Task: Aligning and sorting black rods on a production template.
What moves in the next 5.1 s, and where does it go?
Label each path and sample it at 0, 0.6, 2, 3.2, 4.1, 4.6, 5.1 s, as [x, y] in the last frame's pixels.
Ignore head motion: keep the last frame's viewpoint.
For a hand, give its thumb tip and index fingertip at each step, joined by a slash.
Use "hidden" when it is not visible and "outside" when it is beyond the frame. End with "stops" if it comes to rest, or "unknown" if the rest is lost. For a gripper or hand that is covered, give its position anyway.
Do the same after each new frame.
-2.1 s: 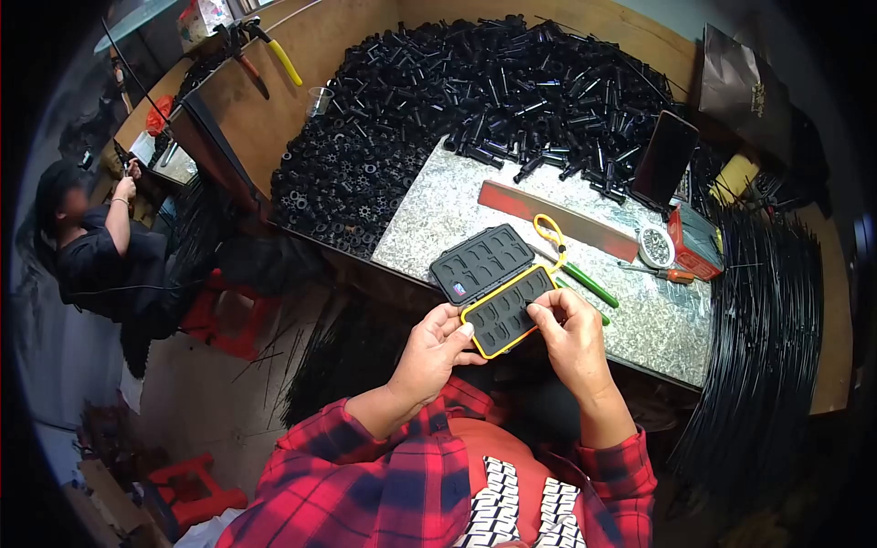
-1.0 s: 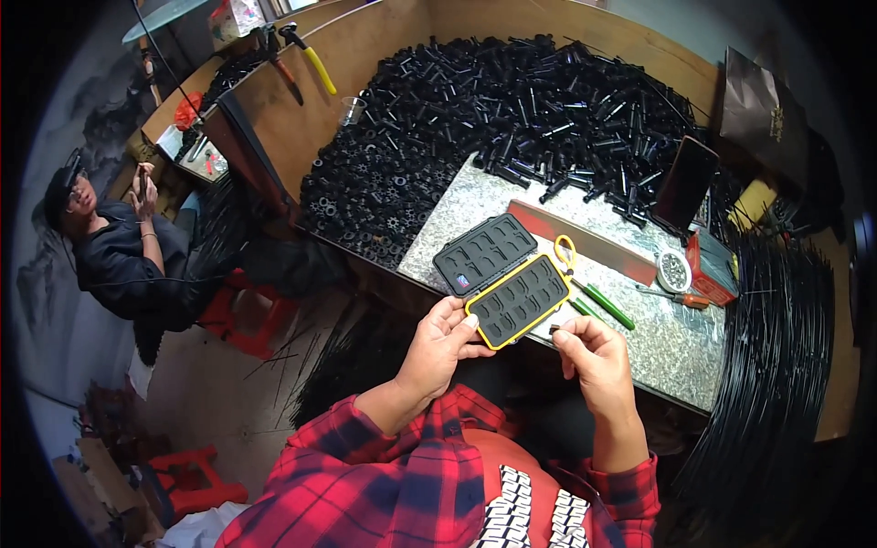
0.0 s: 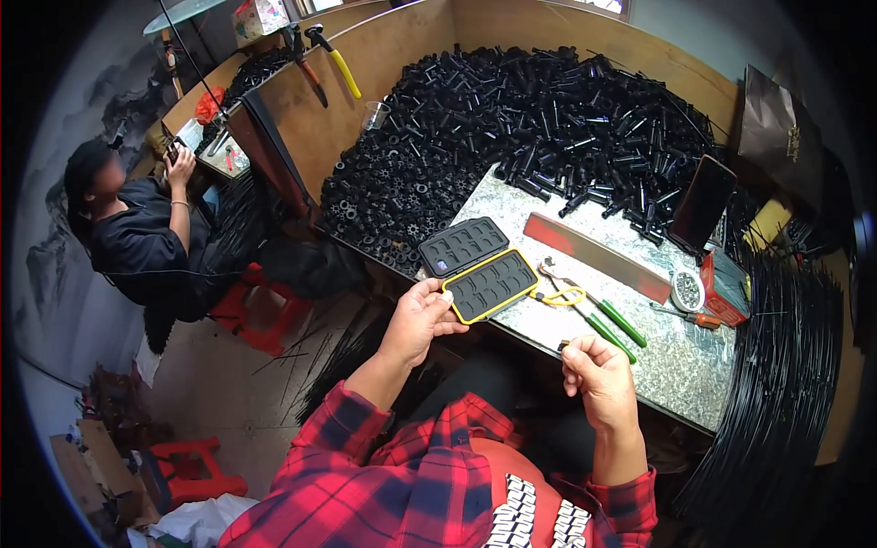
small black memory card: [563, 345] [549, 346] [530, 340] [417, 315] [428, 346] [429, 346] hidden
left hand: [449, 292]/[455, 283] [456, 295]/[444, 281] [523, 343]/[526, 345] [410, 324]/[419, 325] [421, 355]/[430, 355] [422, 355]/[430, 356] unknown
right hand: [567, 350]/[568, 355] [551, 352]/[551, 358] [543, 346]/[533, 349] [487, 401]/[490, 407] [517, 400]/[518, 403] stops

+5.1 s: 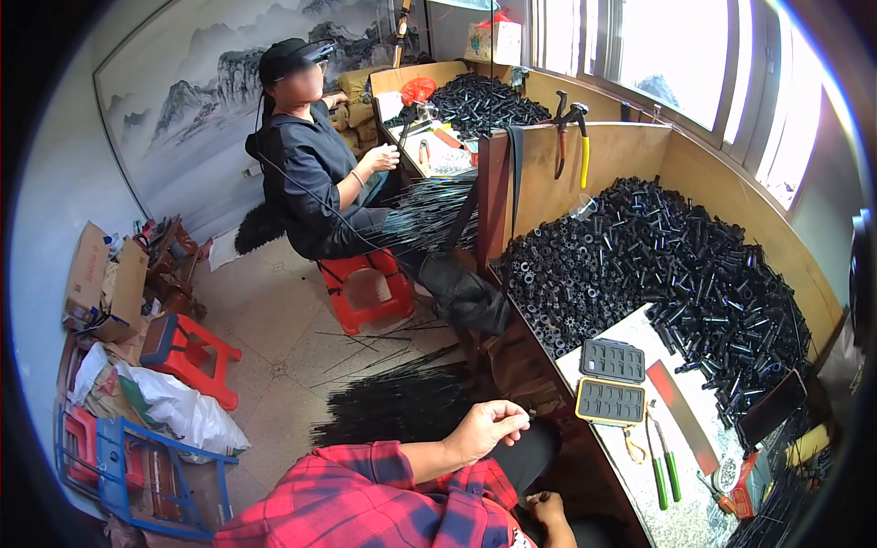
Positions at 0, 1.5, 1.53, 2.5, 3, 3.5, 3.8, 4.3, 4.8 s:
small black memory card: hidden hidden hidden hidden [535, 421] [533, 422] [535, 423] [562, 398] [573, 400]
right hand: [533, 499]/[531, 502] [530, 499]/[529, 502] [530, 499]/[529, 502] [529, 499]/[529, 502] [529, 499]/[528, 503] [524, 500]/[525, 503] [523, 499]/[524, 502] [562, 485]/[564, 487] [645, 382]/[650, 378]

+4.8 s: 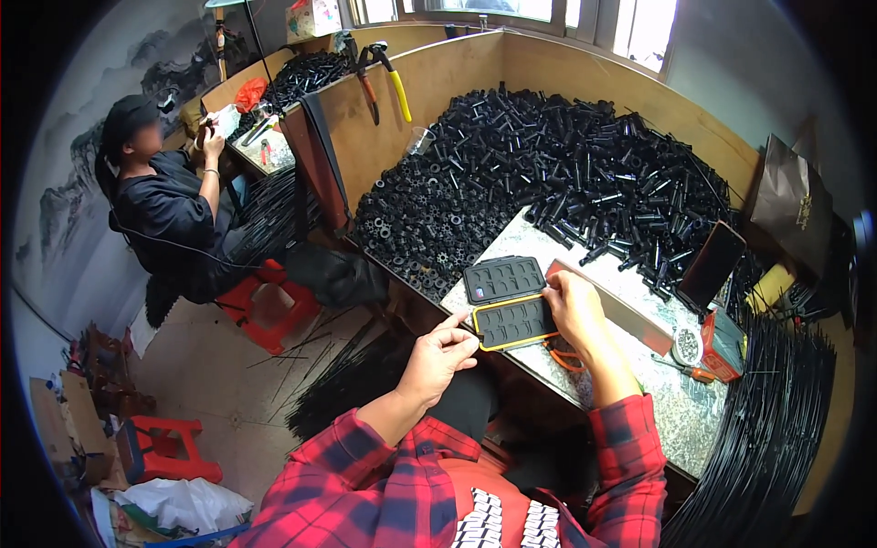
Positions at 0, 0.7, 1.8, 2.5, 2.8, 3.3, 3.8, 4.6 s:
black and yellow memory card case: [511, 301] [508, 300] [489, 281] [496, 275] [493, 277] stops
small black memory card: [476, 336] [477, 338] [452, 325] stops
left hand: [473, 341]/[477, 344] [473, 341]/[479, 345] [450, 330]/[454, 326] [452, 328]/[455, 325] [452, 330]/[455, 328] [455, 332]/[458, 330] [454, 333]/[459, 332] [453, 327]/[456, 324]
right hand: [549, 288]/[554, 282] [541, 274]/[545, 262] [531, 274]/[535, 264] [538, 268]/[542, 260] [537, 272]/[539, 263] stops

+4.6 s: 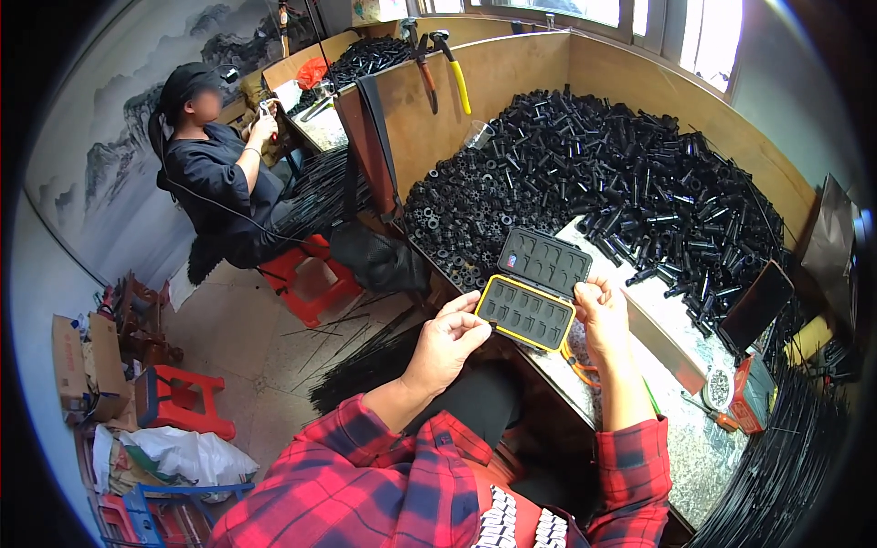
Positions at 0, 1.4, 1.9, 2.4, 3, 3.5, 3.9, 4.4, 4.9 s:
black and yellow memory card case: [534, 288] [534, 288] [522, 301] [518, 311] [515, 311] [511, 311] [467, 314] [399, 313] [417, 345]
small black memory card: [492, 325] [513, 322] [497, 302] [510, 316] [510, 319] [506, 319] [461, 325] [401, 328] [420, 363]
left hand: [488, 329]/[491, 327] [507, 326]/[502, 323] [489, 305]/[493, 305] [501, 320]/[505, 318] [503, 324]/[506, 323] [498, 326]/[501, 325] [453, 333]/[456, 329] [393, 335]/[396, 333] [409, 363]/[412, 363]
right hand: [578, 285]/[580, 278] [575, 286]/[578, 277] [567, 290]/[568, 283] [561, 296]/[561, 288] [559, 296]/[560, 286] [561, 293]/[560, 282] [565, 291]/[565, 283] [519, 338]/[516, 335] [426, 373]/[425, 367]

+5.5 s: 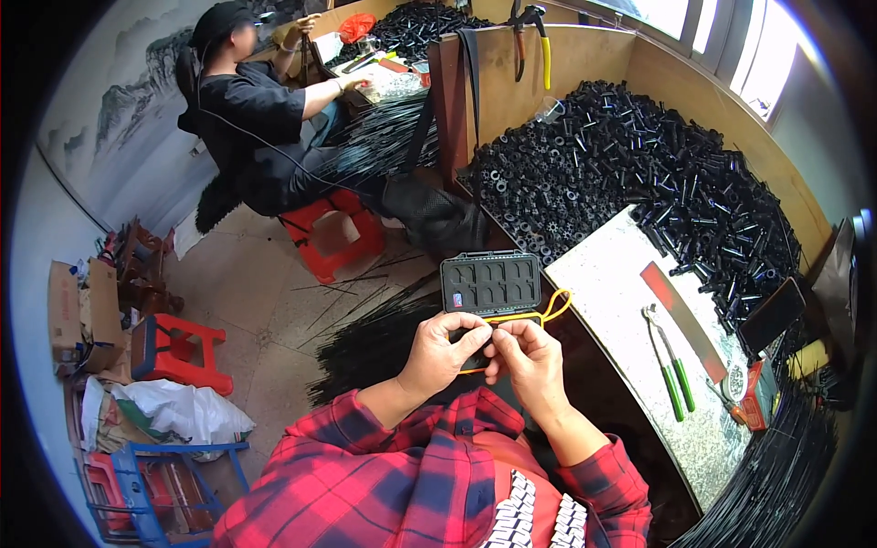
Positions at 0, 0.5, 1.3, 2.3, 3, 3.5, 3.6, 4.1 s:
black and yellow memory card case: [492, 308] [479, 303] [373, 239] [357, 223] [375, 218] [387, 222] stops
small black memory card: [493, 327] [483, 318] [509, 358] [483, 376] stops
left hand: [483, 330]/[485, 333] [468, 323]/[473, 321] [359, 247]/[324, 229] [331, 232]/[336, 222] [351, 229]/[354, 214] [364, 233]/[365, 219] [368, 232]/[370, 218] [360, 233]/[363, 218]
right hand: [499, 333]/[494, 334] [494, 318]/[491, 324] [511, 366]/[507, 369] [488, 379]/[485, 384] stops

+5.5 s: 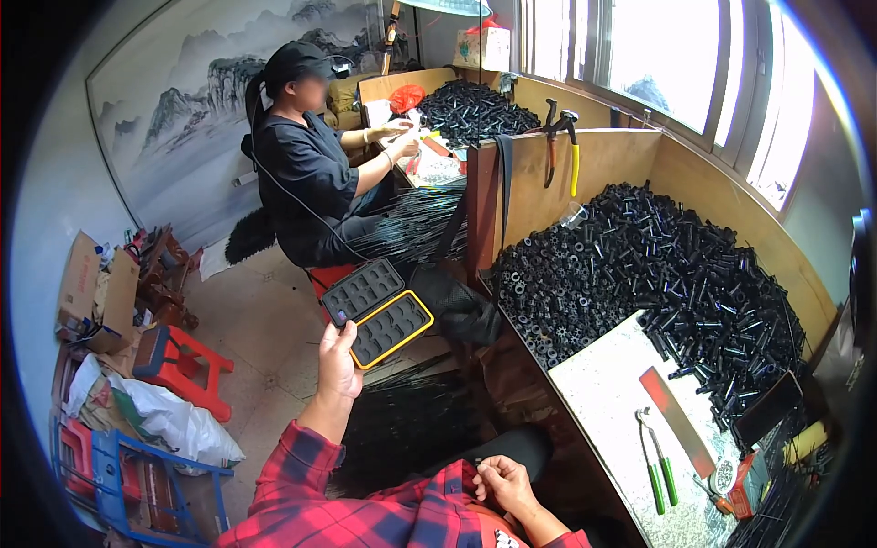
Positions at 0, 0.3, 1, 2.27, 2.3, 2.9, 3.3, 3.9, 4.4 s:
black and yellow memory card case: [378, 311] [375, 307] [365, 240] [456, 187] stops
small black memory card: [478, 460] [480, 461] [485, 466] [494, 456] [492, 456] [493, 454] [491, 448] [486, 454] [496, 450]
translucent plastic bag: [408, 126] [408, 126] [408, 126] [408, 126] [408, 126] [408, 126] [408, 126] [408, 126] [374, 253]
left hand: [352, 321]/[355, 305] [350, 316]/[353, 300] [344, 245]/[345, 236] [451, 187]/[449, 189] [452, 188]/[450, 190] [455, 192]/[450, 200] [424, 207]/[422, 205] [384, 270]/[391, 267] [352, 282]/[369, 282]
right hand: [483, 466]/[480, 470] [484, 466]/[481, 471] [490, 470]/[487, 474] [500, 461]/[494, 465] [500, 460]/[494, 464] [501, 457]/[495, 460] [497, 451]/[492, 454] [492, 458]/[488, 461] [499, 455]/[497, 458]

